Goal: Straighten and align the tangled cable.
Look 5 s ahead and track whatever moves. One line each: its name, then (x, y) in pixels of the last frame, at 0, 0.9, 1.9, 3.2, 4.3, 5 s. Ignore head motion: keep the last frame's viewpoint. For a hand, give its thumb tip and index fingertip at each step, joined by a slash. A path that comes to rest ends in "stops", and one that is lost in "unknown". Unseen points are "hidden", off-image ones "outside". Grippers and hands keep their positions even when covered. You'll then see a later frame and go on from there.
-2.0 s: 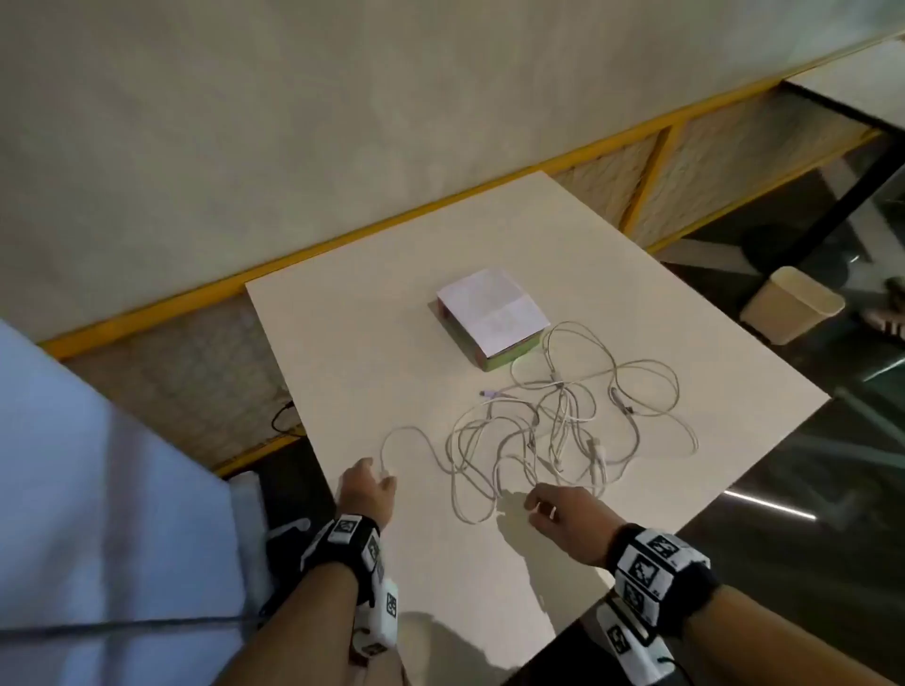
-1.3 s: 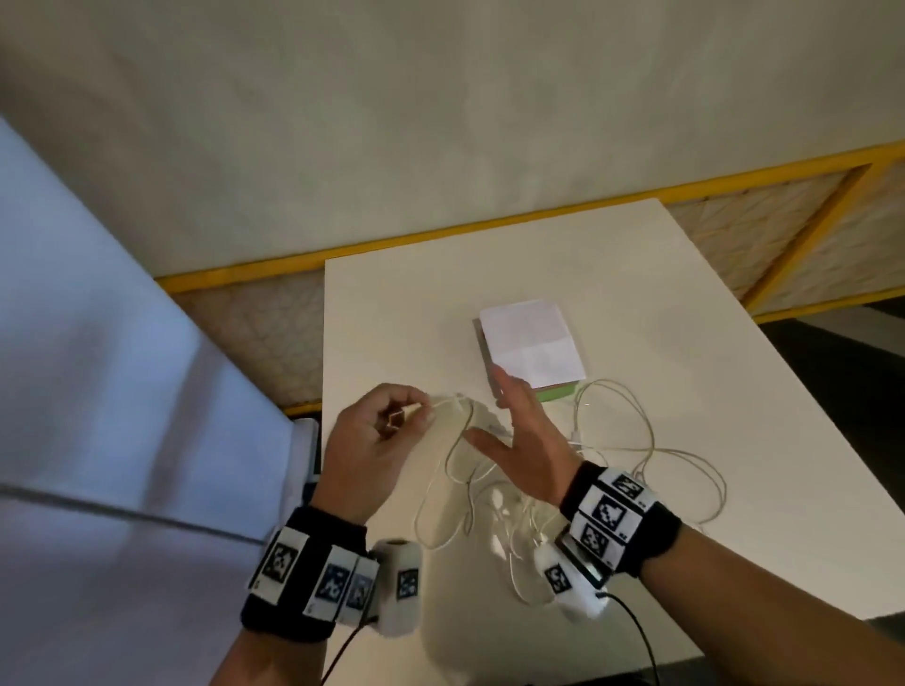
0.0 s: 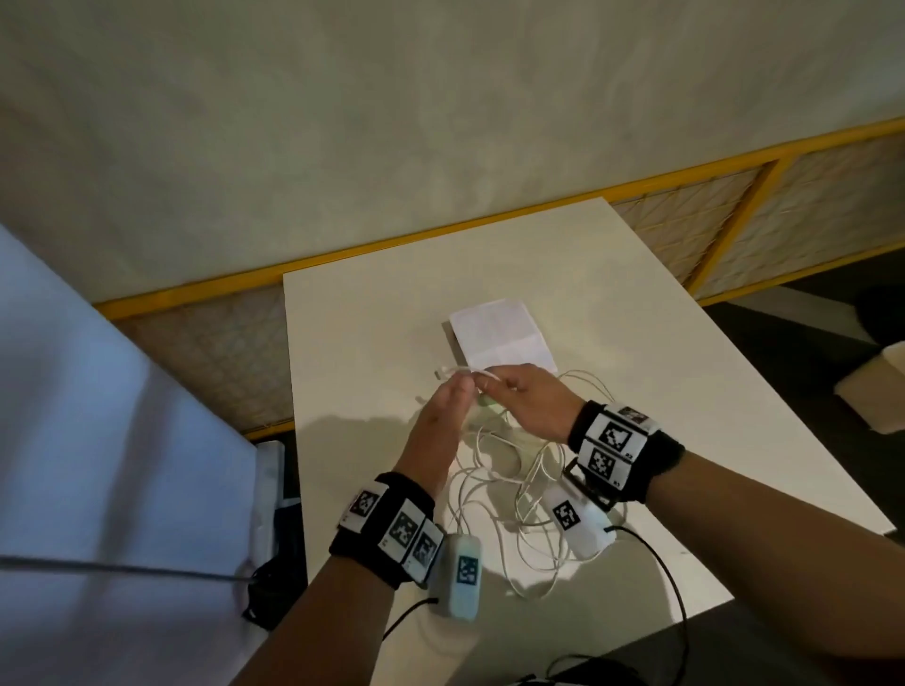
bunch of white cables: (509, 474) (507, 481) (512, 463) (544, 499) (510, 484) (493, 465)
left hand: (469, 376)/(488, 374) (295, 355)/(297, 385) (386, 331)/(418, 343) (323, 518)/(360, 506) (432, 410)/(440, 420) (205, 369)/(229, 393)
right hand: (478, 376)/(466, 390) (494, 417)/(499, 439) (458, 390)/(472, 407) (653, 510)/(666, 526) (486, 418)/(477, 420) (545, 431)/(561, 451)

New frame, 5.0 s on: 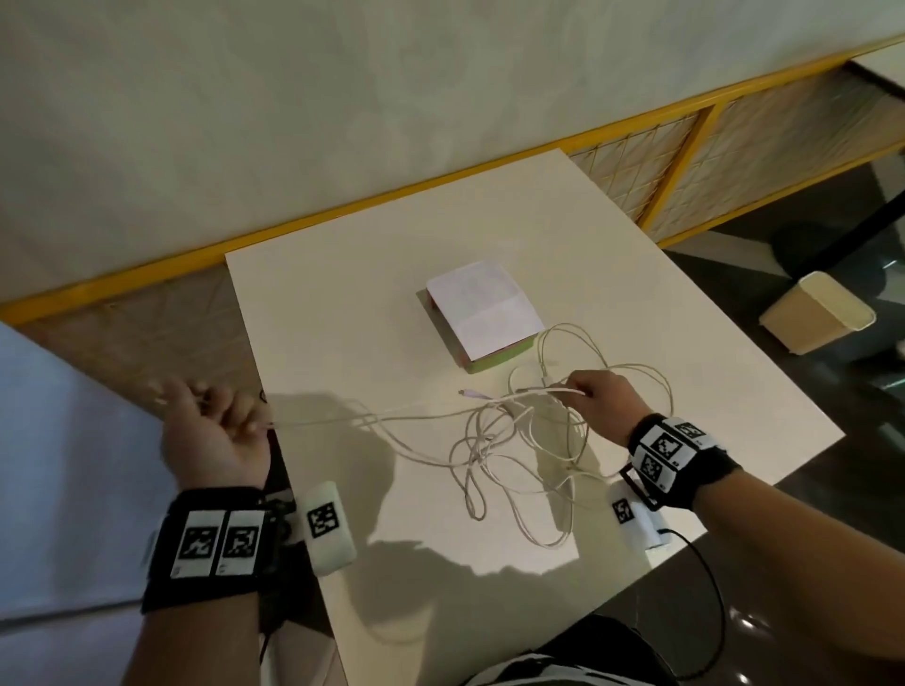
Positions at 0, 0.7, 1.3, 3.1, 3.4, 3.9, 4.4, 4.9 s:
bunch of white cables: (502, 431) (504, 434) (513, 425) (535, 439) (544, 437) (533, 442) (535, 439) (558, 434)
left hand: (171, 370)/(209, 394) (298, 344)/(325, 373) (428, 373)/(433, 390) (187, 507)/(209, 524) (202, 483)/(221, 506) (274, 429)/(291, 448) (294, 411)/(313, 421) (453, 368)/(481, 385)
right hand: (552, 390)/(571, 408) (500, 414)/(519, 429) (470, 371)/(487, 387) (619, 423)/(628, 427) (639, 434)/(637, 421) (610, 410)/(616, 404) (592, 397)/(602, 403) (476, 401)/(483, 394)

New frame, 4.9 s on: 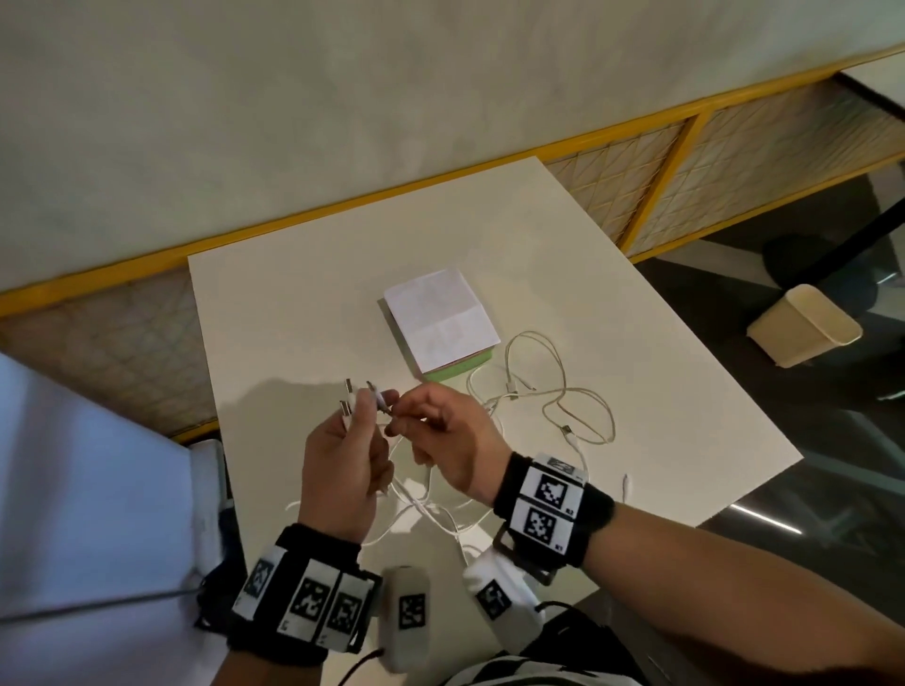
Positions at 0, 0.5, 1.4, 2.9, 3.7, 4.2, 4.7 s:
bunch of white cables: (474, 460) (447, 439) (435, 443) (431, 446) (432, 445) (404, 480) (378, 465)
left hand: (369, 389)/(400, 406) (289, 398)/(311, 415) (386, 373)/(397, 388) (172, 368)/(192, 388) (249, 402)/(259, 398) (350, 348)/(370, 362) (144, 326)/(196, 350)
right hand: (395, 422)/(396, 417) (541, 441)/(542, 423) (396, 386)/(388, 373) (505, 360)/(492, 358) (495, 368)/(499, 360) (372, 375)/(375, 391) (424, 429)/(451, 437)

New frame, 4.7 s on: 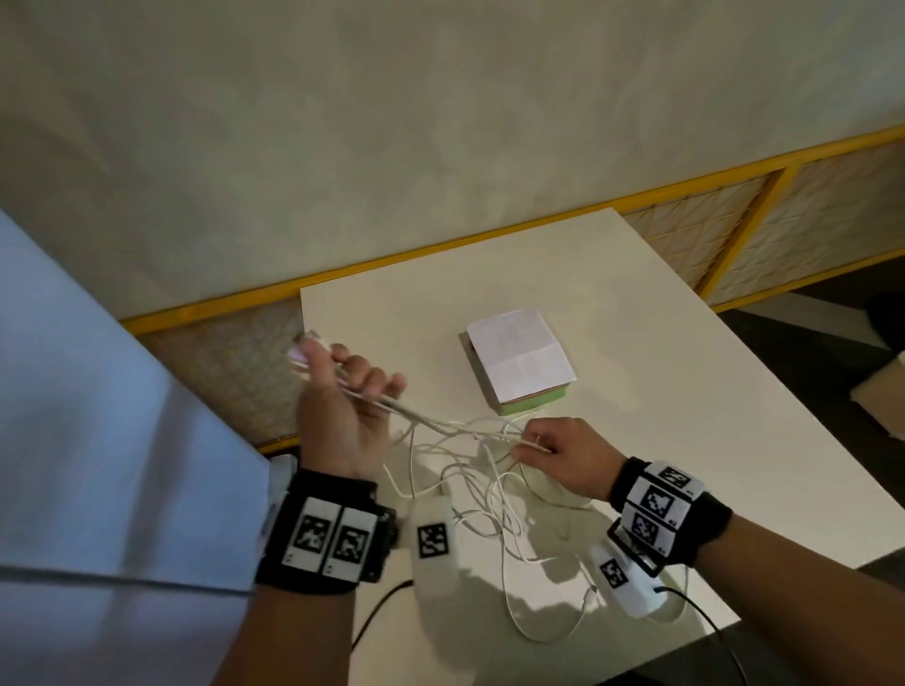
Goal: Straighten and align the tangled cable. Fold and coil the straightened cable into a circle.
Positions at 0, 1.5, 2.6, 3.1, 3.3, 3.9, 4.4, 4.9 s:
bunch of white cables: (474, 474) (464, 468) (473, 457) (461, 462) (463, 466) (436, 465) (493, 465) (543, 457)
left hand: (309, 336)/(346, 357) (222, 368)/(230, 398) (180, 386)/(192, 407) (254, 378)/(254, 401) (276, 360)/(284, 386) (297, 403)/(275, 440) (322, 434)/(331, 442) (363, 459)/(370, 463)
right hand: (510, 450)/(536, 459) (664, 378)/(651, 406) (649, 449)/(665, 446) (638, 469)/(649, 435) (559, 443)/(557, 377) (415, 472)/(458, 485) (525, 472)/(551, 490) (548, 458)/(565, 468)

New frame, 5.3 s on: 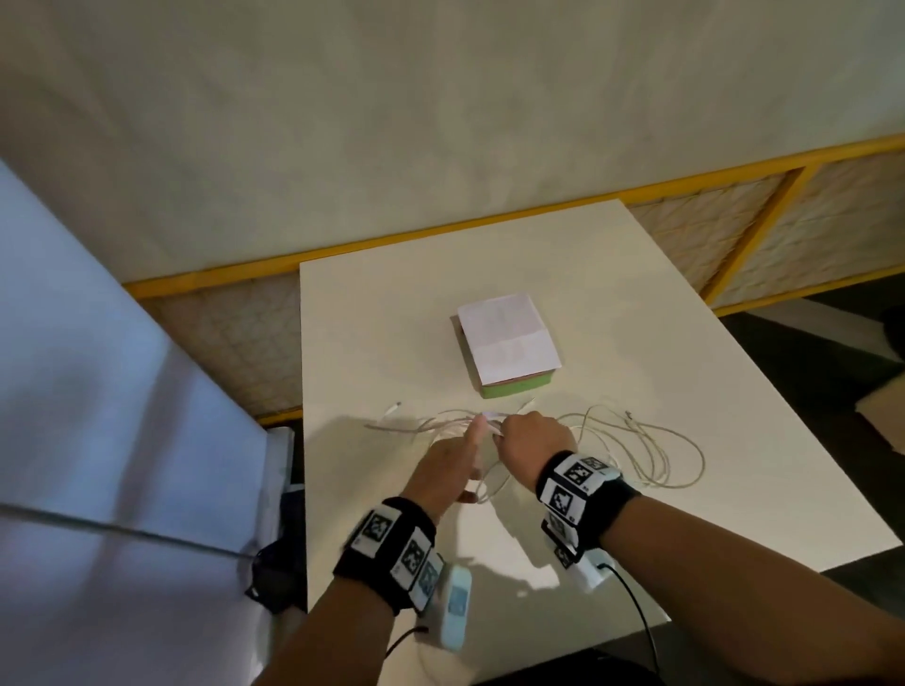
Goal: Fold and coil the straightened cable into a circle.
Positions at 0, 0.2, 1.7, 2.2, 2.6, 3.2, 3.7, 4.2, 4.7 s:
bunch of white cables: (523, 431) (537, 435) (465, 417) (456, 421) (443, 424) (445, 418) (467, 424) (475, 460) (433, 474)
left hand: (481, 414)/(495, 454) (475, 404)/(507, 423) (343, 364)/(348, 377) (394, 362)/(400, 381) (344, 367)/(352, 379) (270, 383)/(261, 382) (329, 403)/(343, 408) (331, 441)/(340, 465) (547, 398)/(555, 431)
right hand: (502, 428)/(511, 436) (493, 431)/(494, 427) (617, 432)/(631, 441) (442, 441)/(429, 376) (457, 430)/(483, 447) (591, 439)/(601, 459) (621, 400)/(622, 414) (615, 393)/(612, 395) (565, 392)/(562, 387)

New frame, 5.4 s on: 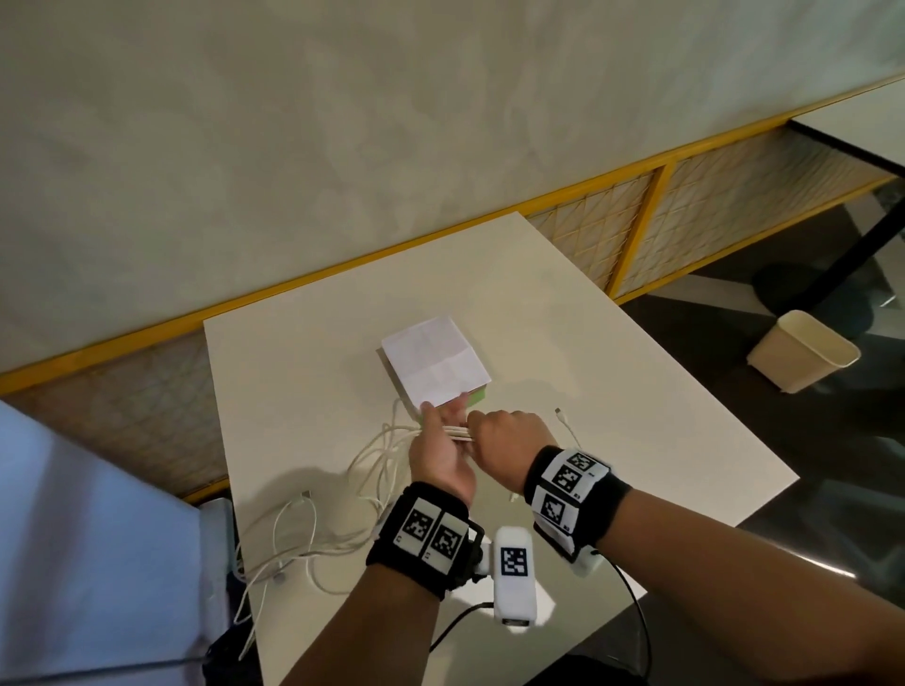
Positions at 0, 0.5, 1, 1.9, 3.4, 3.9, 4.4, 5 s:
bunch of white cables: (382, 474) (381, 470) (405, 457) (362, 473) (409, 455) (420, 454) (458, 456) (454, 477)
left hand: (427, 405)/(456, 410) (391, 413)/(403, 441) (336, 410)/(344, 436) (385, 402)/(397, 436) (378, 425)/(380, 448) (337, 431)/(328, 457) (311, 449)/(306, 467) (363, 445)/(360, 472)
right hand: (467, 433)/(476, 425) (456, 468)/(480, 474) (537, 460)/(573, 477) (451, 468)/(423, 434) (447, 492)/(433, 413) (471, 446)/(502, 458) (553, 433)/(571, 441) (468, 507)/(449, 410)

